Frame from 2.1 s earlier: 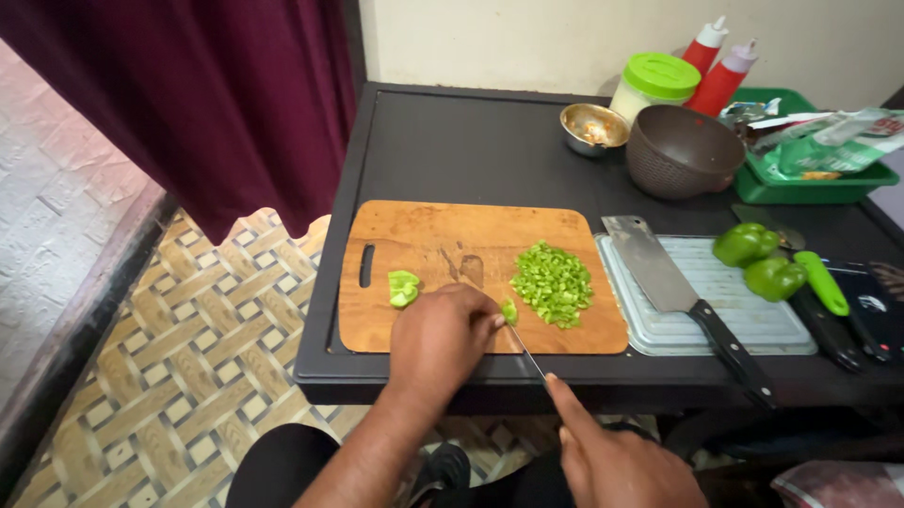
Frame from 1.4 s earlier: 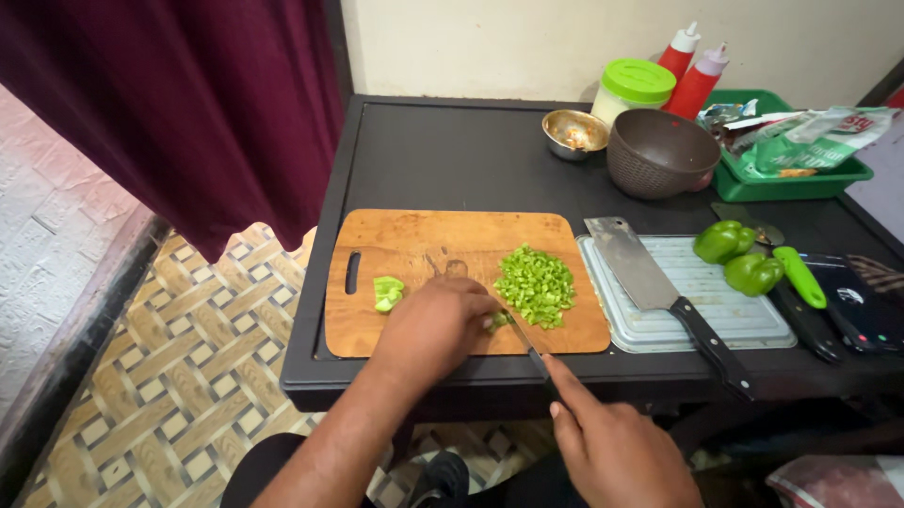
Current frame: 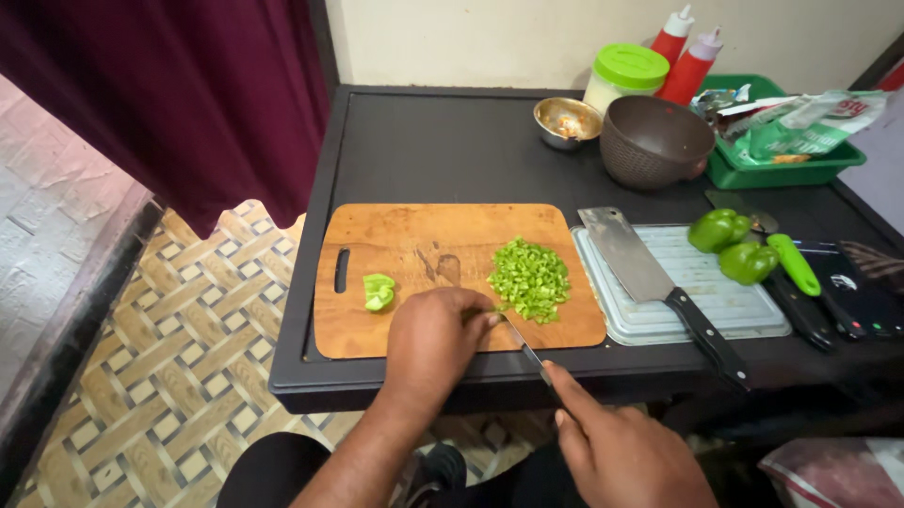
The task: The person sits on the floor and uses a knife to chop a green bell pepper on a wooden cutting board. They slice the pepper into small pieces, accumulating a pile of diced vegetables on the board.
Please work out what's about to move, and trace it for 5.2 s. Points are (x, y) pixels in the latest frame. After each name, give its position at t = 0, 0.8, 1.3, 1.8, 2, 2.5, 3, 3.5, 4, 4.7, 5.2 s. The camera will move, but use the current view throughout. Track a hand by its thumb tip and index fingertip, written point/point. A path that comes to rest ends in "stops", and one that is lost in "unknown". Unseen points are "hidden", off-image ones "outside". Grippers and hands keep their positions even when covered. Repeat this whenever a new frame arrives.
small black-handled knife: (534, 357) (521, 359) (517, 353) (521, 360) (521, 354) (511, 353) (519, 353) (518, 357) (501, 349) (496, 356) (536, 362)
green bell pepper strips: (499, 310) (491, 314) (493, 315) (494, 315) (494, 317) (491, 320) (495, 319) (494, 318) (464, 312) (481, 319) (493, 324)
left hand: (496, 318)/(485, 308) (483, 324)/(478, 316) (480, 322)/(478, 313) (477, 317)/(478, 311) (479, 319)/(483, 312) (474, 322)/(475, 318) (478, 316)/(474, 309) (477, 319)/(469, 311) (455, 318)/(456, 317) (457, 319)/(457, 322) (498, 336)/(489, 322)
right hand: (565, 423)/(550, 356) (551, 430)/(538, 365) (537, 405)/(530, 346) (543, 418)/(537, 366) (539, 409)/(535, 353) (530, 405)/(521, 354) (544, 410)/(536, 351) (552, 426)/(541, 367) (522, 406)/(516, 347) (515, 406)/(510, 357) (561, 428)/(553, 364)

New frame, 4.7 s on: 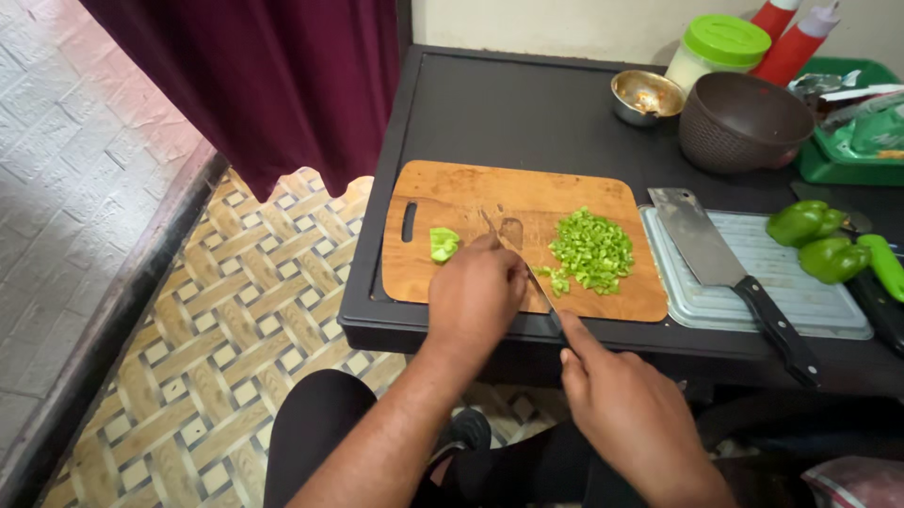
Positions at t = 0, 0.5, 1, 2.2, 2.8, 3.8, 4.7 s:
small black-handled knife: (552, 310) (592, 322) (584, 315) (622, 320) (621, 310) (611, 291) (564, 315)
green bell pepper chunk: (444, 244) (444, 244) (444, 244) (444, 244) (450, 240) (522, 275) (524, 273)
left hand: (517, 272)/(516, 274) (559, 290)/(550, 277) (559, 292)/(553, 282) (407, 227)/(406, 216) (453, 254)/(447, 238) (509, 274)/(527, 268) (531, 286)/(515, 270)
right hand: (569, 359)/(566, 314) (612, 385)/(609, 326) (602, 363)/(595, 313) (646, 342)/(639, 318) (650, 340)/(645, 321) (619, 346)/(623, 320) (575, 359)/(579, 311)

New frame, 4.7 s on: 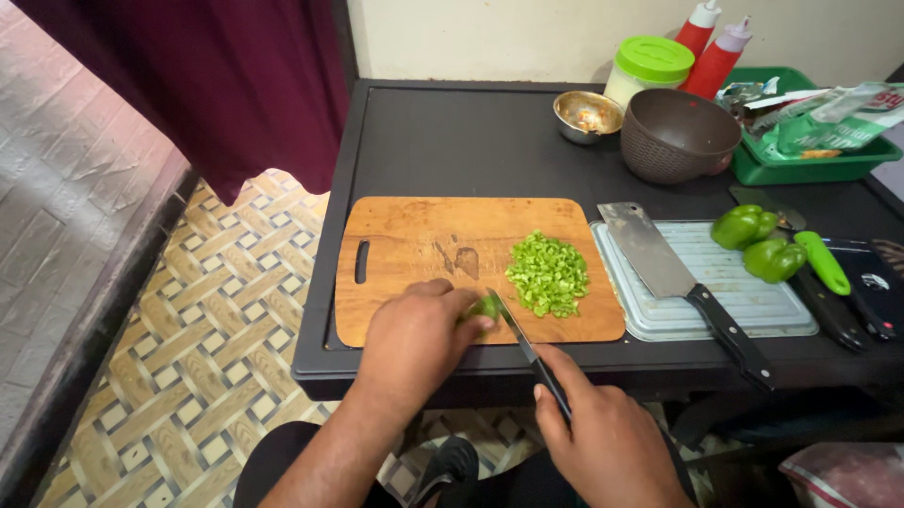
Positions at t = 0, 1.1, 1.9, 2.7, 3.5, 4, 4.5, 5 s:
small black-handled knife: (527, 347) (514, 307) (519, 326) (514, 325) (522, 334) (504, 311) (526, 338) (508, 315)
green bell pepper chunk: (483, 308) (502, 307) (501, 308) (497, 310) (499, 308) (494, 299) (499, 302) (503, 298)
left hand: (489, 323)/(472, 306) (499, 311)/(498, 294) (498, 313)/(496, 299) (497, 312)/(491, 300) (491, 318)/(492, 306) (493, 317)/(490, 305) (497, 315)/(488, 309) (499, 312)/(491, 302)
right hand: (541, 393)/(542, 341) (523, 357)/(526, 310) (535, 383)/(533, 327) (529, 380)/(525, 326) (545, 400)/(540, 341) (514, 363)/(515, 317) (544, 417)/(544, 354) (518, 372)/(519, 324)

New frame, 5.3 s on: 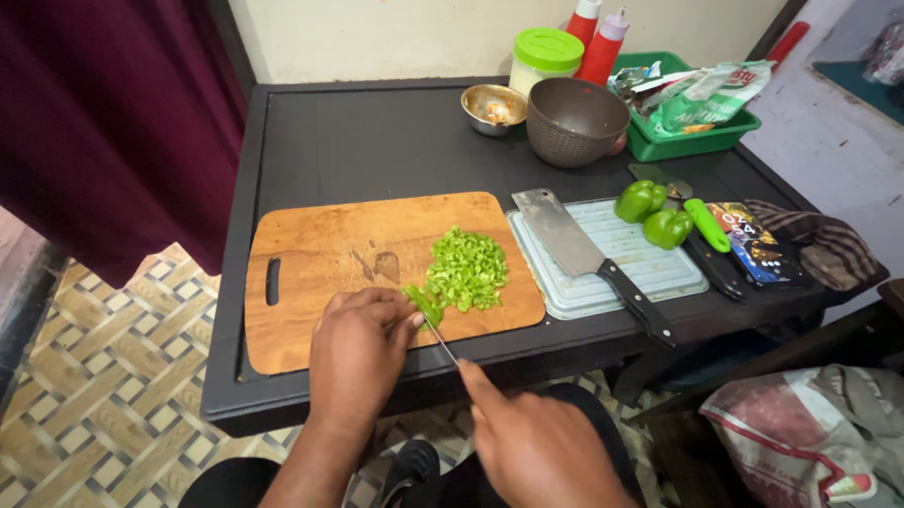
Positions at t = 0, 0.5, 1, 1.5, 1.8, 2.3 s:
small black-handled knife: (446, 350) (469, 345) (466, 337) (450, 336) (447, 337) (444, 340)
left hand: (418, 319)/(410, 310) (394, 315)/(411, 286) (408, 326)/(403, 305) (413, 316)/(410, 304) stops
right hand: (478, 422)/(466, 360) (496, 402)/(487, 347) (489, 389)/(475, 324) (469, 381)/(459, 327) (471, 391)/(460, 338) (458, 380)/(453, 331)

